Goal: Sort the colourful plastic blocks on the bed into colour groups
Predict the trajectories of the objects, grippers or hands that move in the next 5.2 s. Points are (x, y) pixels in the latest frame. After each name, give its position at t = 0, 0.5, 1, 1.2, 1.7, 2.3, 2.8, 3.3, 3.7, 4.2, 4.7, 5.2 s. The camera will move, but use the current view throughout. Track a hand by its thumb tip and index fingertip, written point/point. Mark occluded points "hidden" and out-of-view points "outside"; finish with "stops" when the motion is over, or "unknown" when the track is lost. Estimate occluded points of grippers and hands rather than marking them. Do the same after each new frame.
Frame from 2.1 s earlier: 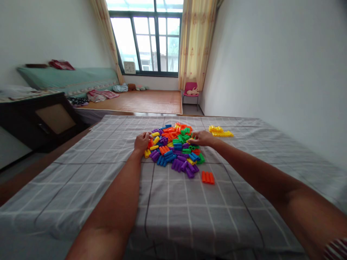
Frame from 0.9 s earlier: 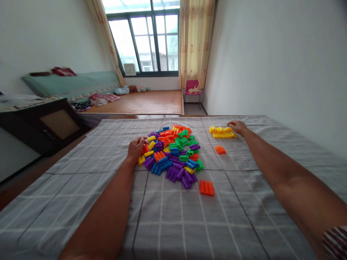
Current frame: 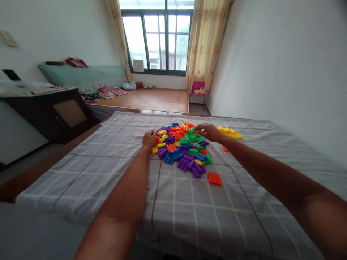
yellow plastic block: (177, 143) (180, 145) (202, 139) (210, 140) (209, 140) (224, 133) hidden hidden hidden hidden hidden hidden
yellow plastic block: (163, 138) (163, 138) (163, 138) (163, 138) (163, 138) (163, 138) (163, 138) (161, 138) (190, 131) (234, 134) (230, 133) hidden
right hand: (196, 132)/(194, 132) (180, 145)/(178, 143) (204, 139)/(206, 139) (210, 138)/(215, 143) (211, 145)/(209, 140) (222, 133)/(229, 133) (204, 132)/(204, 133) (163, 141)/(159, 139) (190, 134)/(191, 131) (236, 134)/(234, 132) (231, 133)/(226, 130) (162, 148)/(163, 146)

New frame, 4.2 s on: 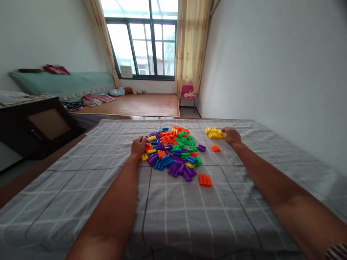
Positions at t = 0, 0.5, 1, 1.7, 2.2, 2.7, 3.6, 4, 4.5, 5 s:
yellow plastic block: (151, 152) (151, 152) (151, 152) (205, 133) (227, 133) hidden hidden hidden hidden hidden
orange plastic block: (194, 154) (194, 154) (194, 154) (194, 154) (194, 154) (194, 154) (194, 154) (195, 153) (189, 154) (224, 146)
right hand: (223, 134)/(221, 133) (218, 134)/(213, 131) (152, 155)/(153, 153) (204, 137)/(204, 132) (225, 136)/(227, 134) (226, 130)/(227, 130) (214, 151)/(213, 144) (197, 153)/(196, 153) (192, 156)/(191, 148) (226, 147)/(221, 143)

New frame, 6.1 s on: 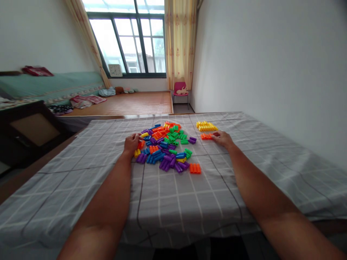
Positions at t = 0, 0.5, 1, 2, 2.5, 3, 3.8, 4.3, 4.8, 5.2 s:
orange plastic block: (195, 168) (196, 168) (206, 134) (217, 136) (217, 137) (218, 136) (207, 144) (206, 142) stops
right hand: (211, 136)/(212, 136) (201, 170)/(195, 163) (208, 140)/(205, 135) (220, 139)/(215, 134) (220, 137)/(217, 132) (216, 139)/(214, 135) (205, 147)/(208, 142) (208, 137)/(211, 137) (211, 138)/(211, 137) (206, 145)/(210, 143)

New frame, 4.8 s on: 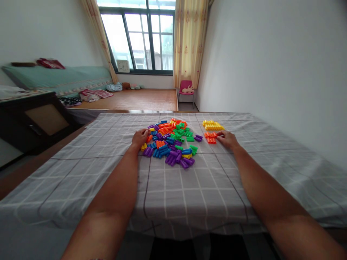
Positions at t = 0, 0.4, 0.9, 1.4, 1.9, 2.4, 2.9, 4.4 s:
orange plastic block: hidden hidden hidden hidden hidden hidden (166, 130) (219, 135)
right hand: (217, 137)/(217, 136) (212, 144)/(216, 142) (211, 142)/(215, 141) (217, 135)/(218, 135) (189, 131)/(187, 128) (174, 138)/(171, 136) (166, 131)/(163, 130) (222, 132)/(222, 132)

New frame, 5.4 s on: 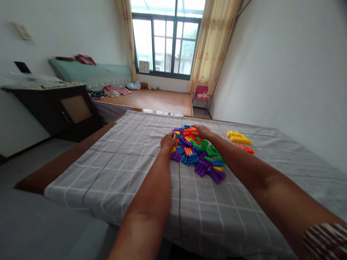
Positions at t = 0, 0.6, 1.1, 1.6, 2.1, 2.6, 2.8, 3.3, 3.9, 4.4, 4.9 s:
orange plastic block: (194, 130) (237, 137) (240, 141) (238, 145) (236, 145) (235, 144) (236, 144) (237, 145) (239, 145) (238, 146) hidden
left hand: (176, 135)/(177, 136) (173, 134)/(175, 134) (175, 135)/(175, 136) (162, 142)/(165, 141) (163, 142)/(165, 141) (167, 145)/(168, 143) (167, 144)/(168, 143) (165, 141)/(165, 140) stops
right hand: (194, 134)/(191, 129) (229, 138)/(233, 136) (236, 141)/(239, 143) (235, 144)/(236, 139) (236, 145)/(234, 141) (239, 142)/(236, 139) (241, 140)/(238, 139) (239, 144)/(235, 140) (240, 144)/(237, 142) (237, 146)/(235, 143) (242, 142)/(239, 139)

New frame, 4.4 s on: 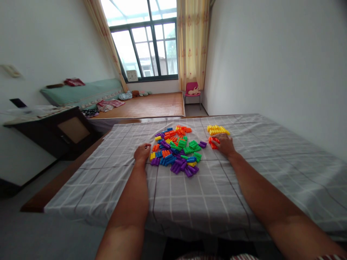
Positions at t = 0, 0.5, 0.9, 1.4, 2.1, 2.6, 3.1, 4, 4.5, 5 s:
orange plastic block: hidden hidden (182, 135) (185, 132) (231, 136) (222, 136) (221, 139) stops
right hand: (213, 140)/(212, 138) (215, 136)/(214, 133) (183, 136)/(181, 133) (184, 136)/(183, 130) (230, 132)/(232, 132) (223, 132)/(226, 134) (224, 136)/(222, 134) (218, 136)/(217, 132) (175, 135)/(170, 132) (181, 135)/(181, 132)

